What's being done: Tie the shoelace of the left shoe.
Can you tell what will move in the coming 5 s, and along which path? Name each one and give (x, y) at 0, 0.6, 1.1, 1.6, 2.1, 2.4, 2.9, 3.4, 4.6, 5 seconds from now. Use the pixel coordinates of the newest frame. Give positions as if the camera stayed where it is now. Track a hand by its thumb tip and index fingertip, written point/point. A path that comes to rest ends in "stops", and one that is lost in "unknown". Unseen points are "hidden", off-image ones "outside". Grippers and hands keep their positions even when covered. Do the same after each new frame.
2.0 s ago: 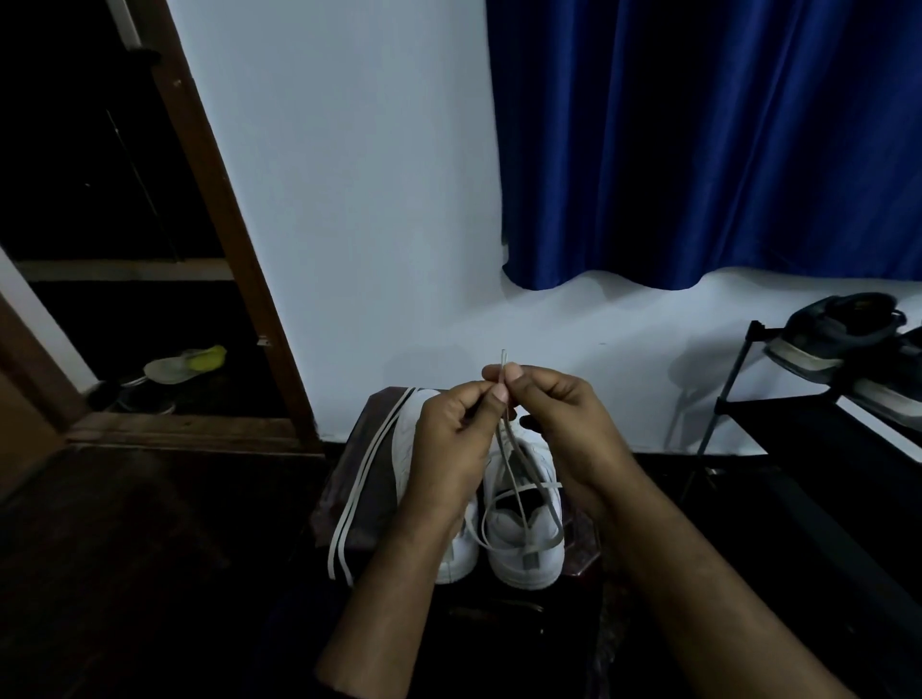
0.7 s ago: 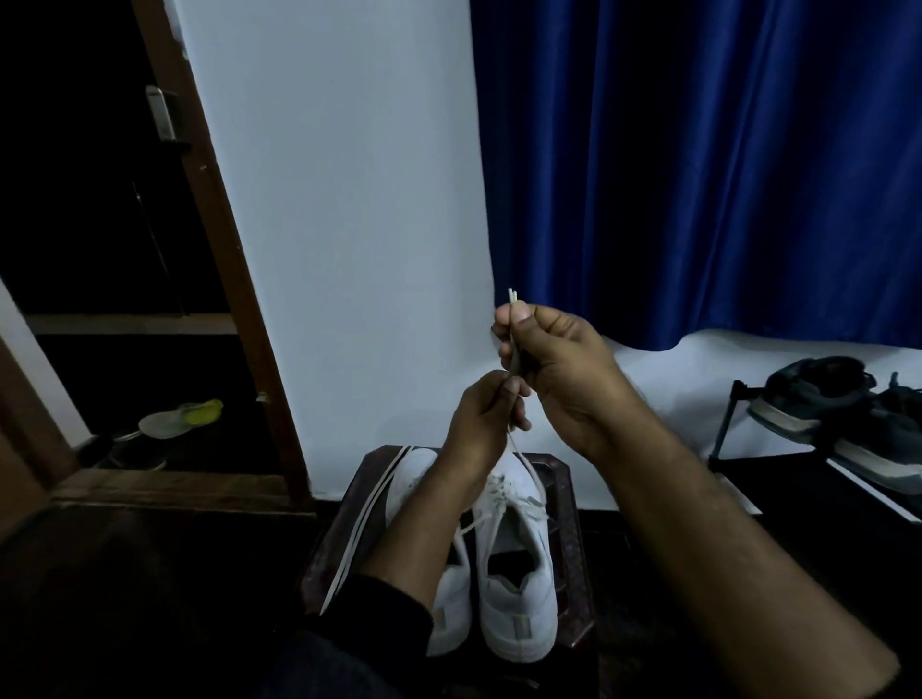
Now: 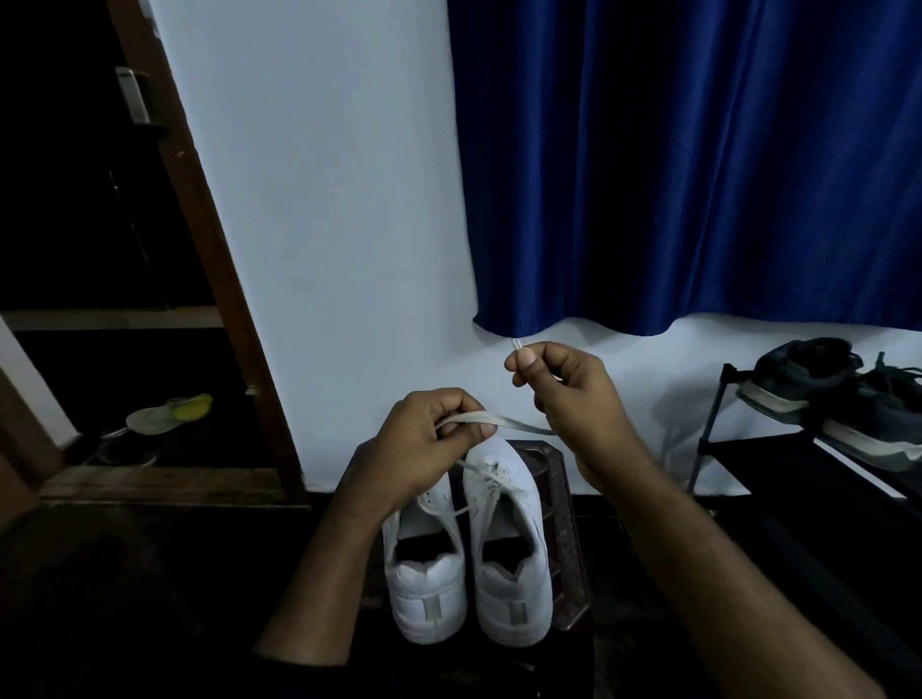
white shoelace: (475, 421) (465, 425) (460, 414) (476, 397) (509, 477) (497, 485) (502, 466) (503, 488) (503, 521) (499, 501)
left hand: (500, 420)/(492, 424) (452, 402)/(449, 432) (462, 365)/(468, 402) (465, 392)/(482, 426) (497, 474)/(495, 486) (487, 481)/(492, 489) (491, 488)/(473, 473) (501, 505)/(505, 475) (498, 544)/(495, 527) (491, 509)/(492, 500)
right hand: (526, 347)/(508, 364) (505, 387)/(499, 404) (506, 376)/(498, 393) (503, 383)/(486, 401) (512, 433)/(503, 448) (515, 501)/(505, 502) (508, 450)/(502, 475) (502, 488)/(505, 506) (513, 551)/(525, 512) (510, 517)/(525, 490)

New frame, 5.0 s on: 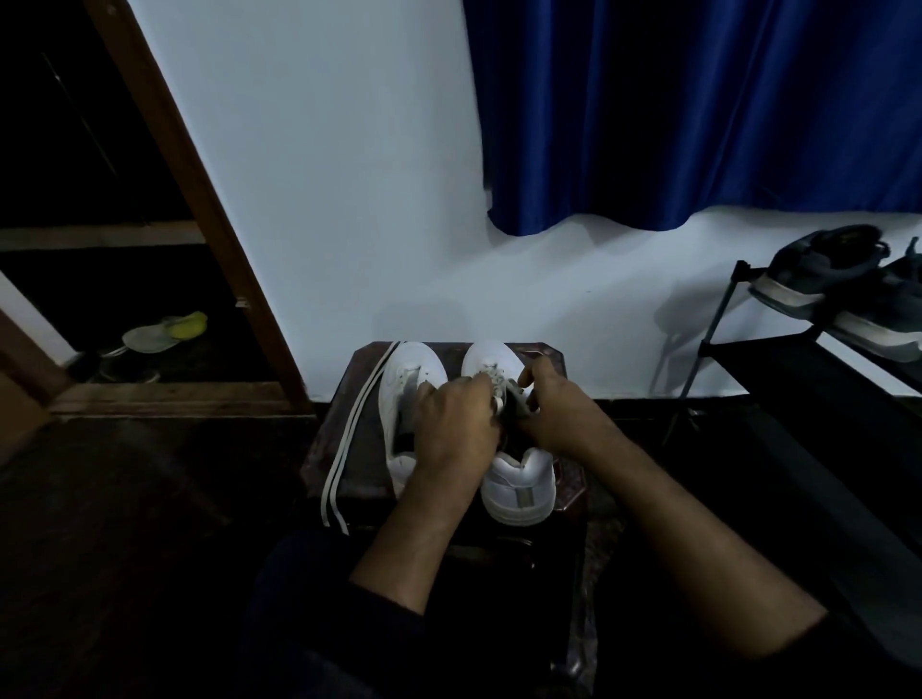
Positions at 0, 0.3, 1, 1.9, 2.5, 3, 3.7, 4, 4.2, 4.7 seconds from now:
white shoelace: (347, 432) (347, 432) (347, 432) (343, 396) (319, 318) (380, 346) (418, 345) (421, 335) (443, 368) (447, 359)
left hand: (491, 403)/(491, 395) (481, 416)/(471, 438) (411, 371)/(408, 369) (346, 418)/(343, 413) (301, 320)/(310, 321) (377, 313)/(377, 319) (427, 306)/(426, 305) (416, 287)/(422, 286) (444, 322)/(461, 341) (460, 377)/(461, 381)
right hand: (510, 412)/(525, 386) (518, 409)/(527, 404) (460, 355)/(460, 353) (358, 416)/(365, 397) (405, 314)/(403, 349) (505, 284)/(492, 304) (451, 316)/(457, 335) (435, 339)/(429, 378) (464, 297)/(453, 327) (482, 304)/(464, 332)

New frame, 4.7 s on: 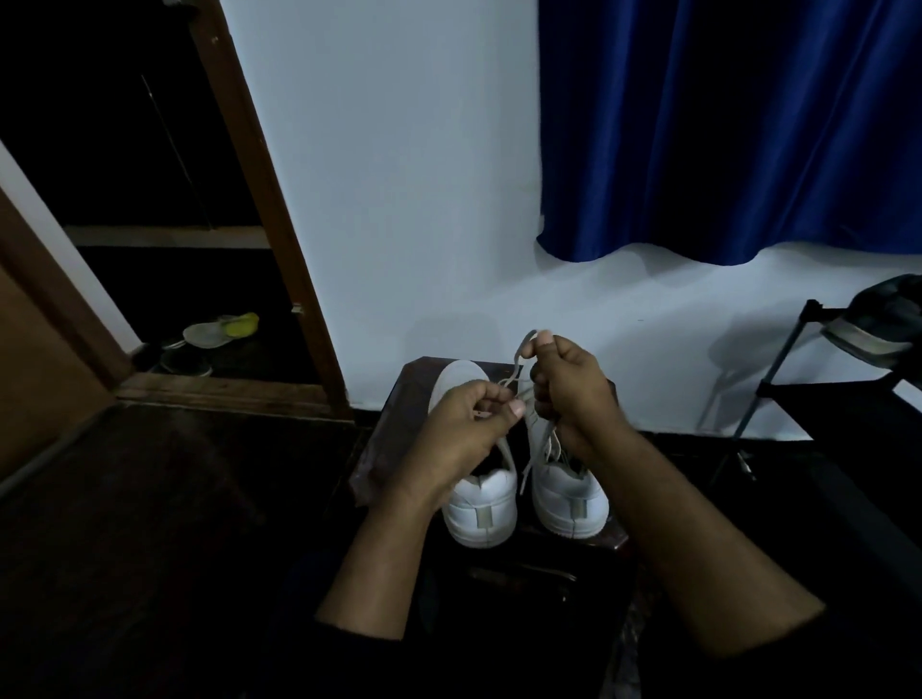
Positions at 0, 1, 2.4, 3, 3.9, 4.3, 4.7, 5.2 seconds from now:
white shoelace: (516, 386) (490, 362) (480, 372) (484, 372) (476, 369) (477, 371) (474, 365) (463, 365)
left hand: (519, 402)/(519, 406) (490, 360)/(502, 375) (471, 404)/(473, 395) (482, 372)/(490, 360) (464, 392)/(472, 393) (465, 402)/(471, 398) (469, 398)/(474, 387) (453, 367)/(453, 377)
right hand: (545, 330)/(525, 357) (500, 379)/(503, 376) (506, 360)/(493, 333) (492, 355)/(492, 334) (488, 382)/(488, 383) (497, 377)/(491, 383) (489, 379)/(487, 385) (467, 378)/(465, 384)

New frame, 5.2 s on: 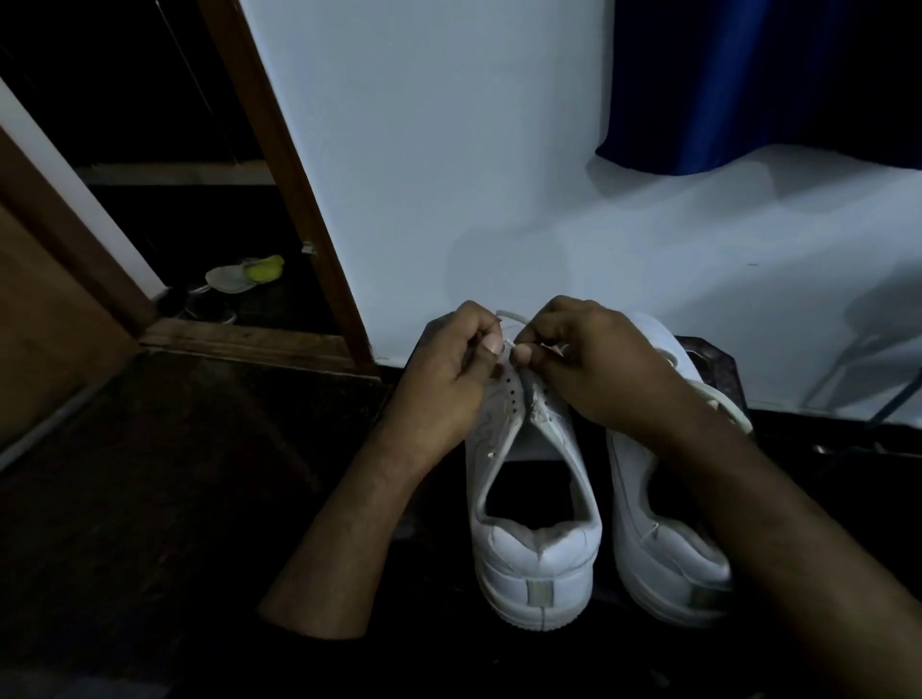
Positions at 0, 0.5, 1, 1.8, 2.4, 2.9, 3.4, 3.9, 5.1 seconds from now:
white shoelace: (514, 334) (518, 351) (503, 366) (507, 365) (507, 366) (493, 367) (517, 360) (522, 350) (522, 329)
left hand: (498, 334)/(497, 350) (502, 385)/(505, 387) (477, 388)/(491, 371) (487, 369)/(501, 368) (488, 374)/(498, 372) (431, 305)/(439, 311) (478, 329)/(475, 375) (469, 285)/(490, 318) (460, 296)/(460, 329)
right hand: (517, 351)/(514, 360) (533, 343)/(530, 352) (515, 372)/(522, 380) (513, 373)/(503, 378) (513, 379)/(510, 377) (539, 356)/(534, 346) (537, 346)/(547, 335) (523, 279)/(543, 329) (583, 289)/(586, 298)

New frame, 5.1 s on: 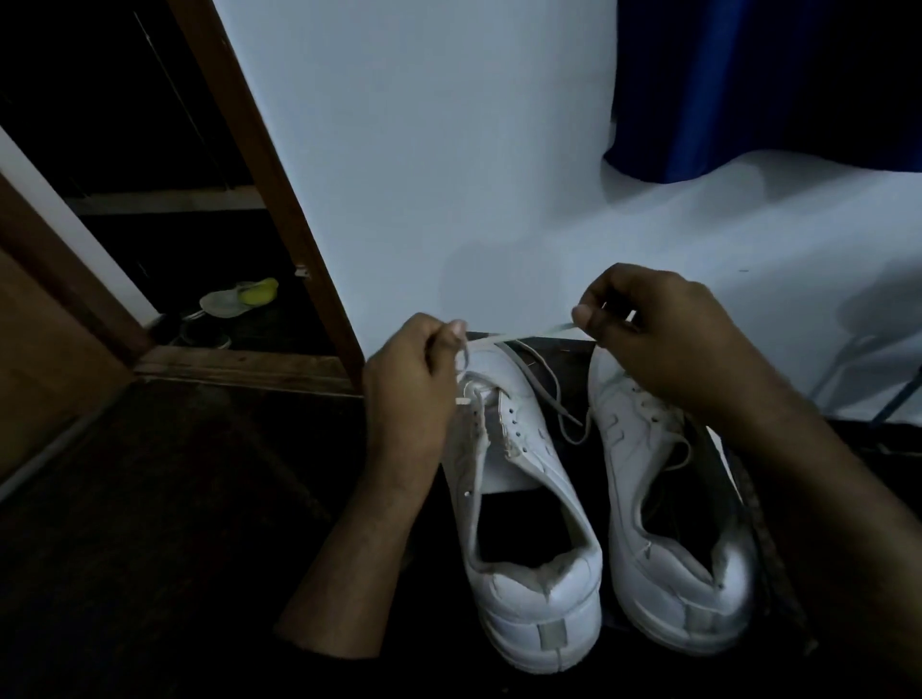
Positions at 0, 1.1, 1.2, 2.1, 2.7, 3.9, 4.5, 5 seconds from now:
white shoelace: (519, 349) (525, 355) (510, 347) (504, 352) (520, 340) (528, 361) (539, 379) (541, 379)
left hand: (455, 318)/(457, 350) (504, 329)/(505, 356) (470, 336)/(469, 365) (533, 334)/(537, 353) (505, 316)/(503, 339) (506, 332)/(502, 325) (523, 345)/(514, 328) (527, 342)/(525, 330)
right hand: (578, 307)/(582, 316) (538, 319)/(542, 330) (546, 301)/(545, 317) (536, 321)/(536, 341) (528, 330)/(525, 339) (546, 354)/(556, 363) (527, 339)/(511, 329) (531, 338)/(538, 336)

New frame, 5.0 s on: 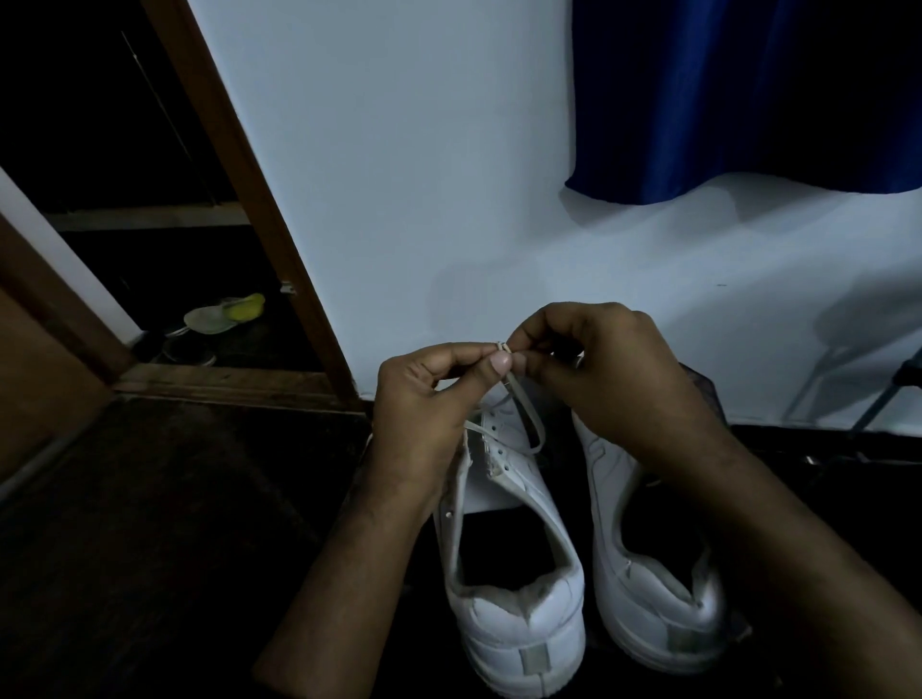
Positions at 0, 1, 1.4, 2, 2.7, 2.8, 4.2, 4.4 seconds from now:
white shoelace: (520, 396) (515, 395) (514, 395) (518, 400) (523, 400) (524, 382) (502, 362) (502, 350)
left hand: (506, 359)/(504, 347) (500, 353)/(507, 356) (501, 363)/(505, 350) (510, 366)/(520, 359) (517, 355)/(529, 370) (522, 357)/(534, 372) (507, 377)/(523, 376) (506, 378)/(519, 398)
right hand: (510, 355)/(516, 353) (506, 353)/(498, 345) (507, 350)/(501, 344) (511, 338)/(514, 351) (516, 329)/(511, 346) (532, 304)/(521, 318) (521, 332)/(516, 371) (534, 301)/(518, 348)

